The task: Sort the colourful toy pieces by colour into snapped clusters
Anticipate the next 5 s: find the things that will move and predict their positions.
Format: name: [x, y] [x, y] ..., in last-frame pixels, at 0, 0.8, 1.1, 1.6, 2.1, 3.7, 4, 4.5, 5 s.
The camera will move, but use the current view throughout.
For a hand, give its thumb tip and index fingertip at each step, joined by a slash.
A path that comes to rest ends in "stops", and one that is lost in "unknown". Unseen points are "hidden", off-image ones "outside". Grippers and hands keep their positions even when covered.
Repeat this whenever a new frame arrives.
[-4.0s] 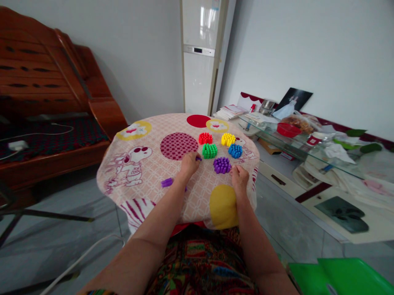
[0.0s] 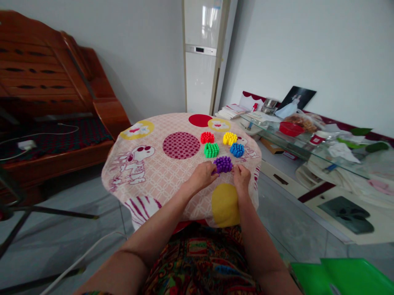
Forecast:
cluster of purple toy pieces: [223, 165] [223, 165] [221, 166] [182, 154] [184, 154] hidden hidden hidden hidden
cluster of green toy pieces: [211, 150] [211, 150] [211, 150] [211, 150] [198, 148] hidden hidden hidden hidden
cluster of blue toy pieces: [237, 150] [237, 150] [237, 150] [240, 150] [209, 157] [193, 160] hidden hidden hidden
cluster of red toy pieces: [207, 138] [207, 138] [207, 138] [207, 138] [207, 138] [196, 131] [193, 133] hidden hidden
cluster of yellow toy pieces: [230, 138] [230, 138] [230, 138] [230, 138] [230, 138] [202, 148] [211, 147] [209, 149] [208, 151]
left hand: [216, 175]/[215, 175] [202, 153]/[199, 150] [220, 178]/[216, 155] [169, 147]/[163, 135] [183, 148]/[181, 139] [190, 130]/[190, 127] [205, 148]/[209, 143] [189, 157]/[195, 152] [167, 145]/[160, 139]
right hand: [236, 166]/[233, 173] [239, 165]/[235, 169] [229, 159]/[227, 160] [222, 139]/[222, 137] [207, 143]/[208, 141] [201, 128]/[198, 127] [202, 127]/[199, 127] [190, 145]/[189, 148] [198, 130]/[199, 130]

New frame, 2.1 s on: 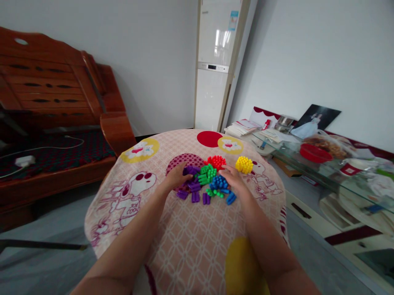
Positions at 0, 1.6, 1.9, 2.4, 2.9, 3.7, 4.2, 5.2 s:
cluster of blue toy pieces: [220, 185] [202, 194] hidden hidden hidden hidden hidden hidden
cluster of red toy pieces: [216, 162] [207, 156] [203, 158] hidden hidden hidden hidden hidden
cluster of yellow toy pieces: [244, 165] [213, 176] [223, 175] [221, 176] [219, 177] hidden hidden hidden
left hand: [191, 175]/[189, 163] [201, 157]/[200, 151] [218, 181]/[222, 174] [198, 190]/[204, 183] [173, 171]/[165, 163] [204, 162]/[205, 158] [210, 172]/[211, 174] [190, 166]/[194, 158]
right hand: [219, 171]/[220, 167] [213, 154]/[210, 151] [214, 151]/[210, 150] [199, 171]/[197, 175] [208, 152]/[209, 151] [224, 163]/[221, 162] [208, 166]/[204, 162] [213, 159]/[210, 157]

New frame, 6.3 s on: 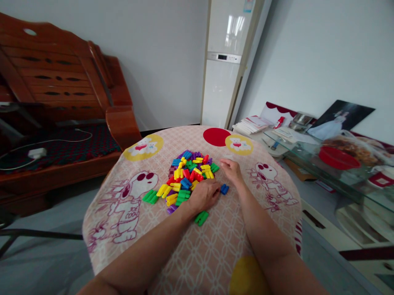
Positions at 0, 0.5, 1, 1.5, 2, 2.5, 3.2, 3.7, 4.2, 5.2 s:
green toy piece: [214, 168] [214, 168] [218, 171] [250, 158] [253, 161] [256, 164] stops
green toy piece: hidden hidden hidden [184, 194] [184, 194] [183, 198] [237, 178] [264, 168] [258, 166] [257, 166]
left hand: [217, 191]/[218, 193] [218, 192]/[218, 195] [217, 191]/[218, 194] [217, 191]/[218, 195] [222, 191]/[223, 194] [167, 159]/[168, 160] [175, 167]/[175, 167] [174, 167]/[175, 167] [174, 167]/[175, 167] [163, 164]/[164, 164]
right hand: [221, 165]/[217, 162] [214, 172]/[211, 167] [219, 172]/[218, 167] [249, 161]/[250, 162] [243, 159]/[242, 157] [186, 203]/[181, 199] unknown

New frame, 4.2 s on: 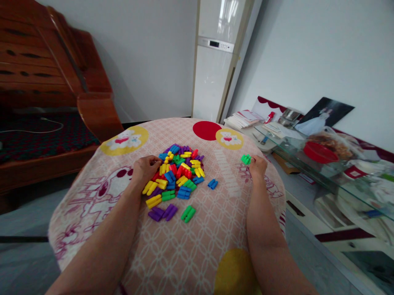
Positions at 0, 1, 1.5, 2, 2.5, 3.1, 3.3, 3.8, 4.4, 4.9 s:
green toy piece: [190, 185] [190, 185] [200, 172] [226, 167] [245, 163] [246, 163] [246, 163] [246, 164] hidden hidden
green toy piece: hidden hidden hidden hidden hidden hidden hidden [177, 178] [184, 167] [195, 161]
left hand: [159, 162]/[161, 162] [147, 160]/[148, 160] [148, 160]/[149, 160] [149, 161]/[150, 160] [149, 161]/[150, 160] [132, 191]/[134, 183] [145, 199]/[146, 192] [184, 174]/[184, 167] [185, 157]/[188, 156] [191, 155]/[194, 158]
right hand: [253, 159]/[249, 159] [195, 185]/[188, 184] [204, 171]/[200, 168] unknown

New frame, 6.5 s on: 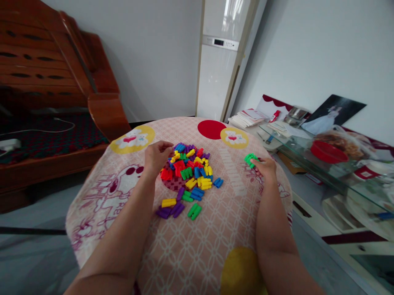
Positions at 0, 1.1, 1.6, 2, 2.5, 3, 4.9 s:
green toy piece: hidden [183, 159] [184, 162] [200, 158] [233, 153] [248, 158] [245, 160]
left hand: [173, 149]/[174, 147] [178, 159]/[179, 158] [182, 164]/[184, 159] [197, 159]/[196, 156] [200, 159]/[199, 156] [190, 156]/[189, 155] [185, 153]/[185, 149]
right hand: [252, 160]/[255, 161] [253, 153]/[251, 152] [242, 151]/[240, 152] [214, 159]/[213, 158] [235, 155]/[234, 156] [249, 160]/[247, 161] [249, 161]/[247, 161]

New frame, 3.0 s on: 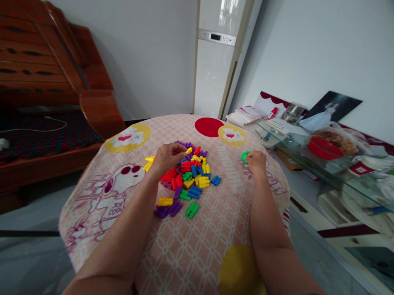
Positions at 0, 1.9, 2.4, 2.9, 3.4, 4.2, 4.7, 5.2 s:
green toy piece: hidden [167, 168] [167, 168] [168, 174] [166, 182] [226, 150] [242, 146] [244, 153]
left hand: [187, 154]/[186, 153] [182, 152]/[182, 147] [168, 163]/[170, 163] [165, 172]/[171, 169] [166, 180]/[171, 175] [200, 160]/[200, 158] [192, 156]/[192, 154] [184, 153]/[185, 151]
right hand: [247, 157]/[245, 158] [247, 158]/[244, 158] [245, 151]/[246, 153] [217, 154]/[218, 158] [213, 157]/[214, 161] [228, 150]/[228, 150] [247, 146]/[243, 145] [248, 150]/[242, 152]

